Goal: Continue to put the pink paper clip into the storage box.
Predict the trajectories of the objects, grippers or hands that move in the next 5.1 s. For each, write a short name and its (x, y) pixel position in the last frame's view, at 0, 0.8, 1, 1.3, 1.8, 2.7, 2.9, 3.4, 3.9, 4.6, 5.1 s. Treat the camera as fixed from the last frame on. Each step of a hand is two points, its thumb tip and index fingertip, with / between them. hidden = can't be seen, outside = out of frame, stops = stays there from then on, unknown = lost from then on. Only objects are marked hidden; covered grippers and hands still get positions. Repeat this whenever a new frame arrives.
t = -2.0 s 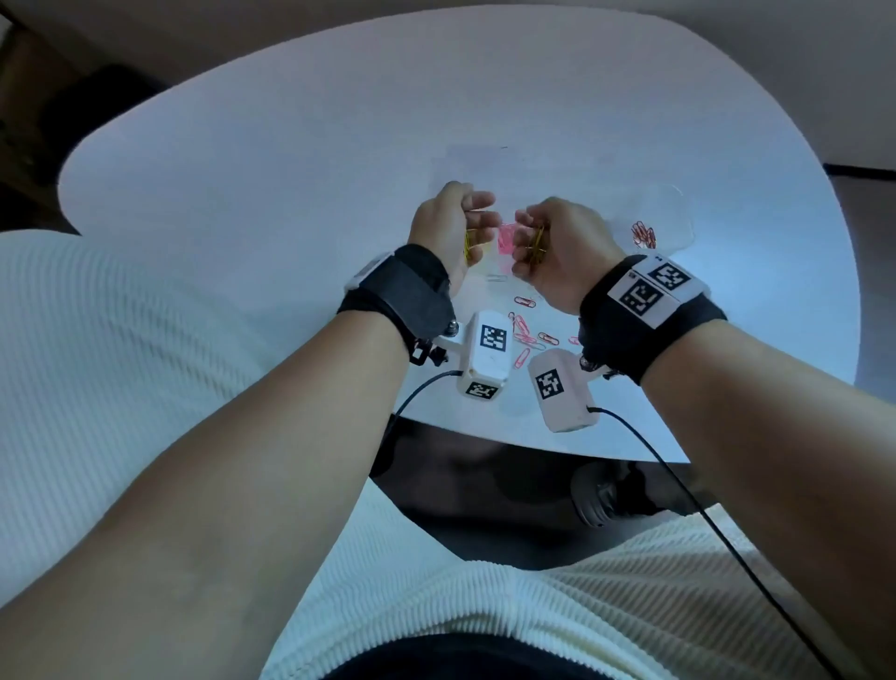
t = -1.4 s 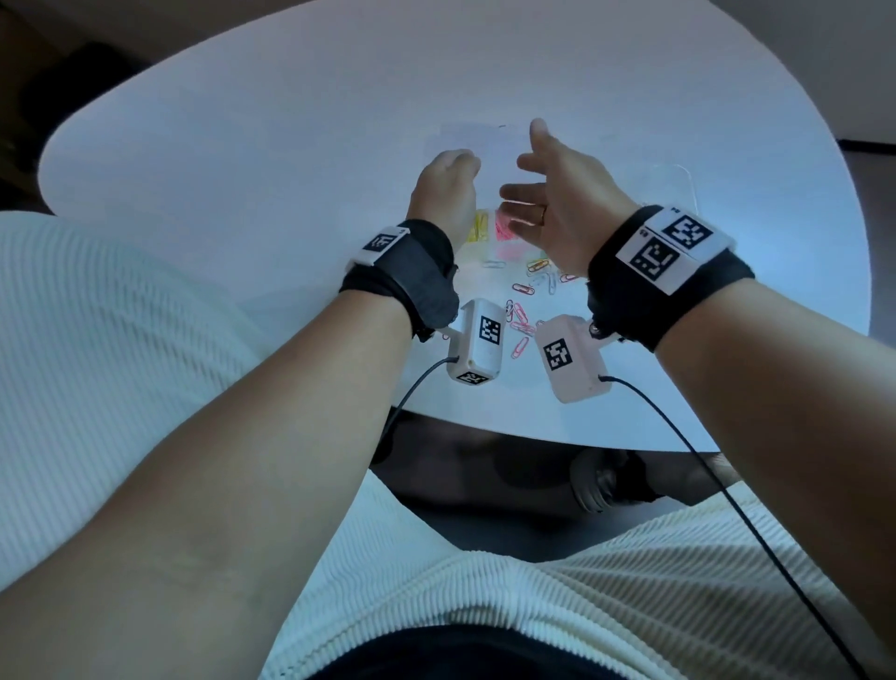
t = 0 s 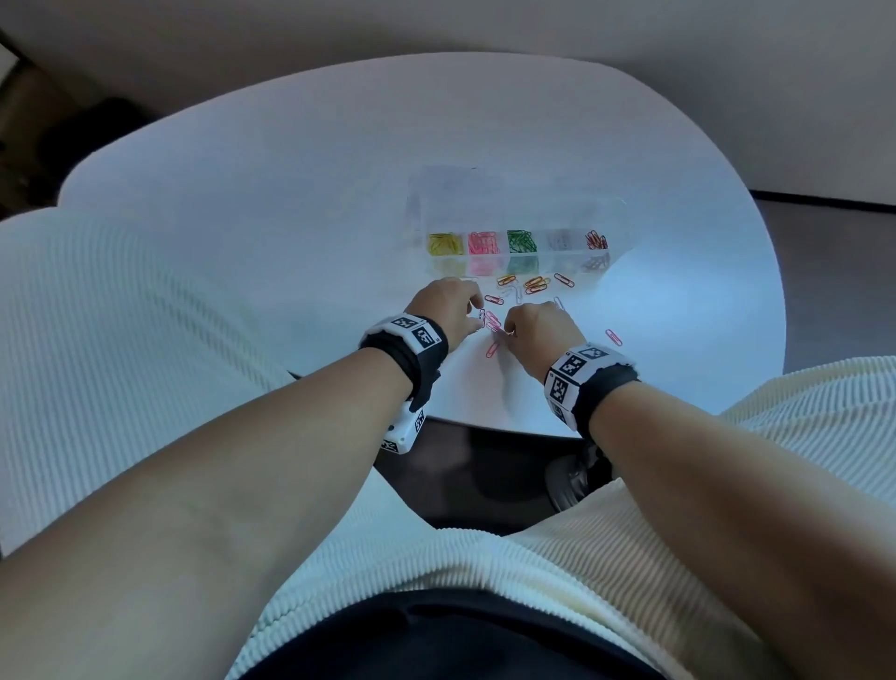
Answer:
left hand: (482, 317)/(478, 301) (475, 310)/(477, 311) (479, 292)/(484, 291) (457, 288)/(459, 300) (464, 289)/(482, 300) (475, 332)/(471, 329) (474, 335)/(469, 336) (462, 278)/(465, 279) (481, 273)/(482, 288) (467, 292)/(471, 289) (468, 301)/(462, 290)
right hand: (501, 329)/(515, 334) (493, 346)/(516, 341) (497, 341)/(519, 339) (545, 299)/(550, 309) (574, 279)/(568, 281) (561, 305)/(563, 310) (559, 311)/(562, 317) (568, 286)/(570, 283) (512, 296)/(522, 295) (522, 300)/(521, 297) (535, 281)/(534, 296)

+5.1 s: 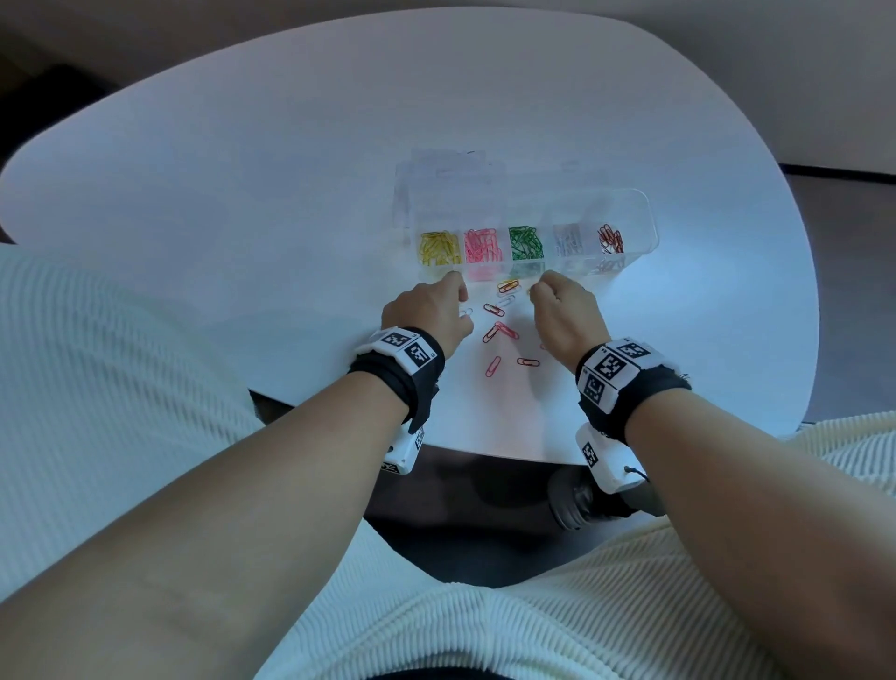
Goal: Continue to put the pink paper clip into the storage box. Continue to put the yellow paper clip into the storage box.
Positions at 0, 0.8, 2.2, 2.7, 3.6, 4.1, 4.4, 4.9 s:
left hand: (465, 312)/(458, 299) (473, 320)/(455, 330) (564, 163)/(571, 190) (597, 181)/(601, 209) (499, 331)/(498, 314) (485, 337)/(489, 318) (488, 317)/(495, 323) (491, 318)/(495, 311)
right hand: (540, 291)/(539, 308) (517, 307)/(513, 307) (619, 159)/(593, 204) (673, 183)/(650, 193) (597, 302)/(577, 292) (583, 313)/(574, 301) (585, 303)/(570, 319) (550, 303)/(541, 318)

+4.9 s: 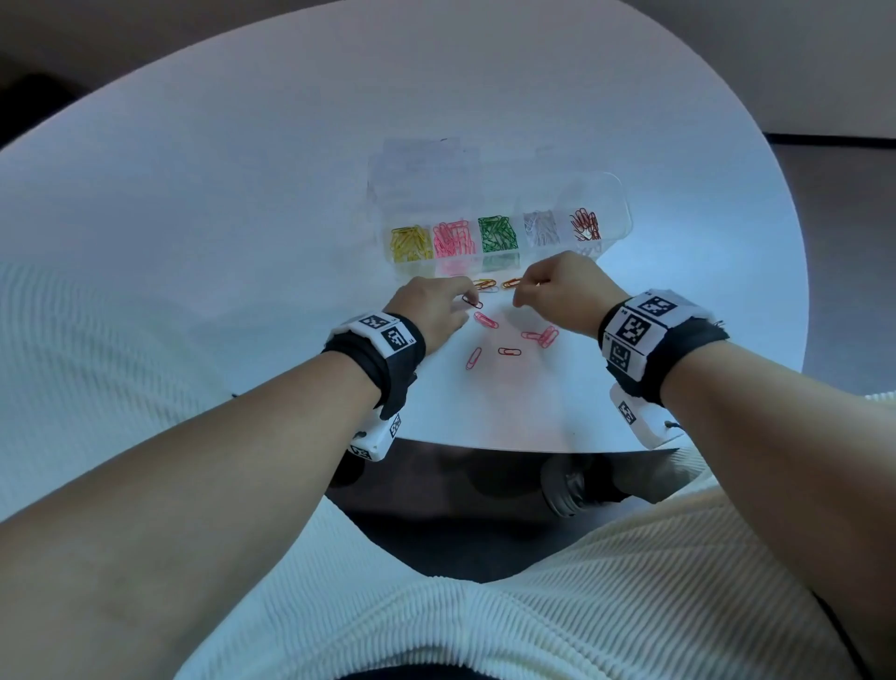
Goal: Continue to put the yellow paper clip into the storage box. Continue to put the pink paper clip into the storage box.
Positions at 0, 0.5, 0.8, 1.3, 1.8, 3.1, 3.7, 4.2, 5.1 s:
red paper clip: (420, 334) (420, 334) (420, 334) (420, 334) (420, 334) (414, 298) (420, 284) hidden hidden
red paper clip: (402, 343) (402, 343) (402, 343) (402, 343) (402, 343) (417, 328) hidden hidden hidden
left hand: (469, 308)/(473, 301) (462, 307)/(461, 305) (457, 296)/(443, 317) (472, 261)/(479, 293) (387, 317)/(396, 321) (390, 294)/(388, 290) (422, 299)/(418, 285) (420, 303)/(409, 311) (570, 218)/(590, 209)
right hand: (526, 290)/(519, 305) (533, 299)/(534, 300) (530, 305)/(538, 307) (536, 316)/(544, 310) (498, 353)/(505, 342) (423, 330)/(426, 321) (433, 348)/(460, 332) (495, 272)/(522, 298) (611, 173)/(613, 179)

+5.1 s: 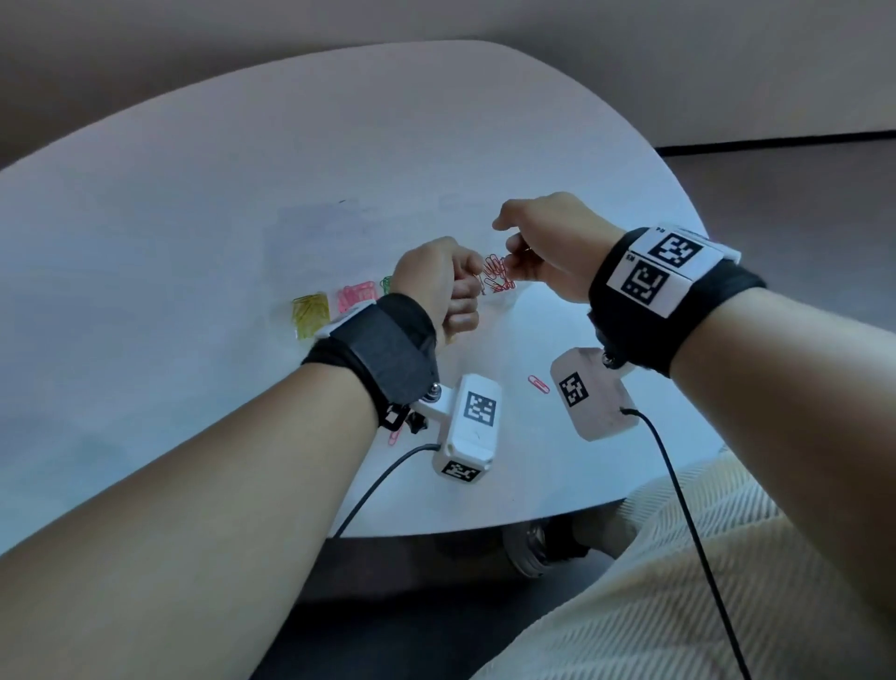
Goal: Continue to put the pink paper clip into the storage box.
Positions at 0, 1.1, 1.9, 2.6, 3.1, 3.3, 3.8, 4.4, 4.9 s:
pink paper clip: (403, 388) (403, 388) (403, 388) (403, 388) (403, 388) (405, 390) hidden hidden (296, 261)
small bunch of pink paper clips: (466, 394) (466, 394) (466, 394) (466, 394) (466, 394) (468, 391) (475, 369) (484, 337) hidden
left hand: (460, 279)/(476, 270) (480, 216)/(492, 225) (387, 405)/(384, 403) (380, 412)/(392, 418) (388, 401)/(406, 378) (396, 401)/(405, 374) (392, 397)/(380, 411) (359, 304)/(323, 338) (304, 222)/(305, 261)
right hand: (498, 227)/(501, 231) (504, 210)/(495, 229) (533, 384)/(539, 361) (504, 360)/(498, 375) (470, 417)/(440, 394) (466, 403)/(442, 389) (467, 386)/(467, 388) (472, 345)/(477, 348) (417, 274)/(453, 311)

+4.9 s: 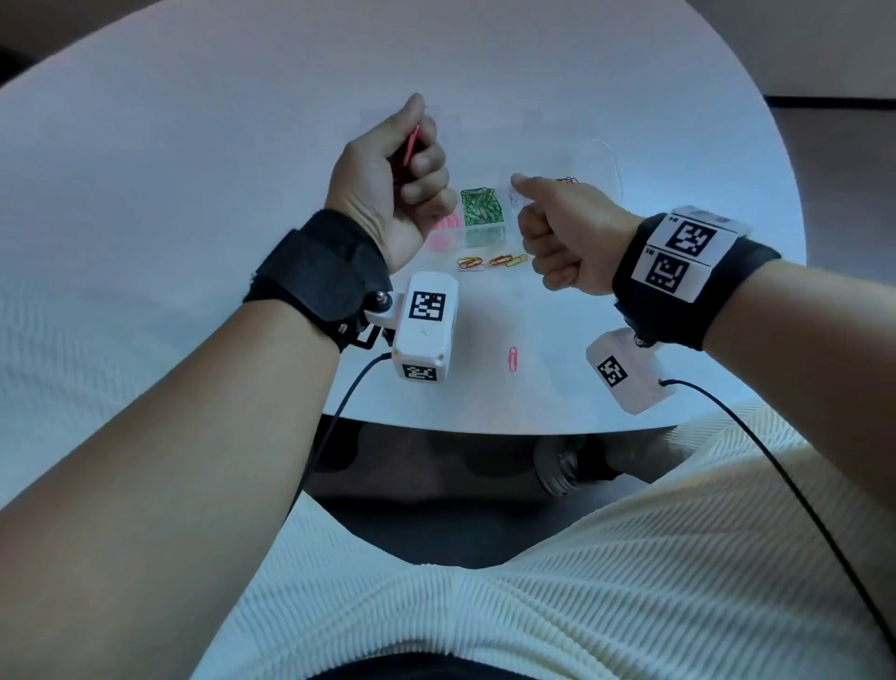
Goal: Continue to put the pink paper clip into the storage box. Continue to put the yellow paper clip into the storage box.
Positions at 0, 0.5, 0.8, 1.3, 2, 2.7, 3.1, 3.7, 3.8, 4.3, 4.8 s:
pink paper clip: (512, 359) (512, 359) (512, 359) hidden hidden (428, 185) hidden hidden hidden hidden hidden
red paper clip: (469, 262) (469, 262) (469, 262) (469, 262) (469, 262) (462, 274) (458, 281) (458, 278) (460, 272) (519, 236) hidden
red paper clip: (500, 261) (500, 261) (500, 261) (500, 261) (500, 261) (500, 261) (500, 261) (508, 267) (508, 267) (572, 151) hidden
left hand: (426, 103)/(428, 141) (409, 173)/(421, 176) (427, 146)/(436, 155) (420, 197)/(449, 163) (473, 213)/(499, 208) (458, 281)/(470, 286) (457, 288)/(468, 262) (457, 281)/(464, 266) (461, 274)/(466, 263) (506, 237)/(516, 224) (577, 185)/(589, 173)
right hand: (515, 179)/(552, 217) (426, 115)/(428, 155) (492, 167)/(474, 188) (499, 366)/(480, 350) (516, 355)/(520, 355) (449, 192)/(436, 183) (515, 239)/(506, 255) (510, 273)/(513, 273) (509, 270)/(514, 271) (585, 154)/(582, 146) (666, 141)/(647, 157)

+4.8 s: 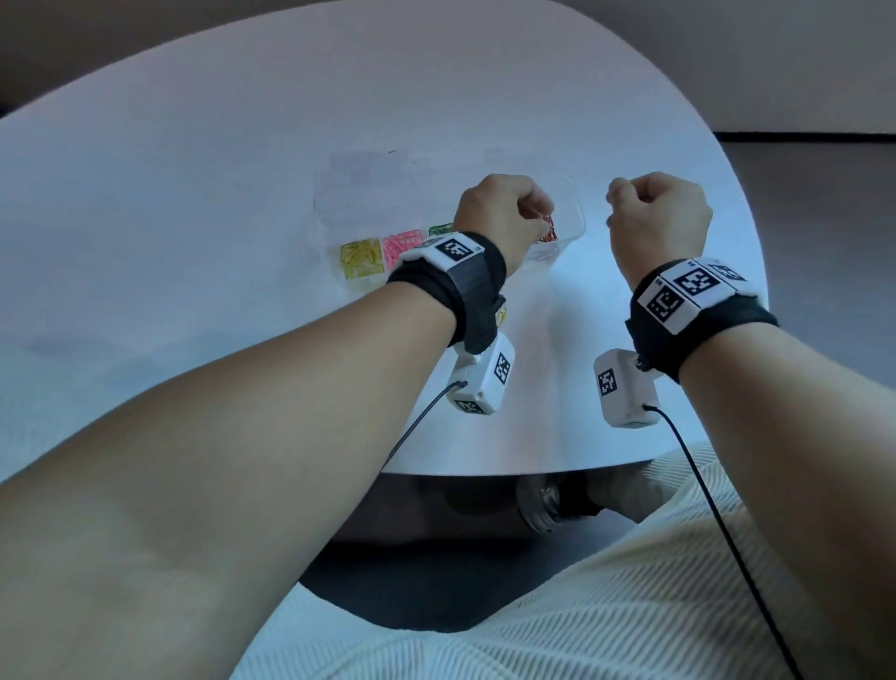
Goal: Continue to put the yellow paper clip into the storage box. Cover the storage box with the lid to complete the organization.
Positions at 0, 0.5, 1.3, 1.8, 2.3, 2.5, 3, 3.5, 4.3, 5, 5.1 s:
clear storage box lid: (434, 182) (434, 182) (434, 182) (434, 182) (434, 182) (434, 182) (434, 182) (434, 182) (440, 208) (450, 190) (455, 191)
yellow paper clip: hidden (428, 326) (434, 327) (391, 297) (340, 263) hidden hidden hidden hidden hidden hidden
pair of yellow paper clips: (488, 313) (488, 313) (454, 298) (430, 289) (355, 226) hidden hidden hidden hidden hidden hidden
left hand: (540, 226)/(550, 214) (421, 292)/(440, 291) (425, 322)/(436, 314) (425, 300)/(431, 296) (339, 257)/(346, 253) (322, 256)/(330, 240) (324, 247)/(318, 231) (322, 250)/(315, 233) (308, 206)/(324, 218) (304, 212)/(324, 200) (303, 205)/(332, 204)
right hand: (622, 183)/(606, 197) (509, 310)/(473, 300) (501, 326)/(496, 315) (437, 307)/(435, 302) (368, 220)/(348, 215) (346, 225)/(335, 202) (450, 337)/(441, 331) (435, 321)/(439, 324) (570, 213)/(564, 233) (596, 207)/(574, 193) (606, 180)/(582, 192)

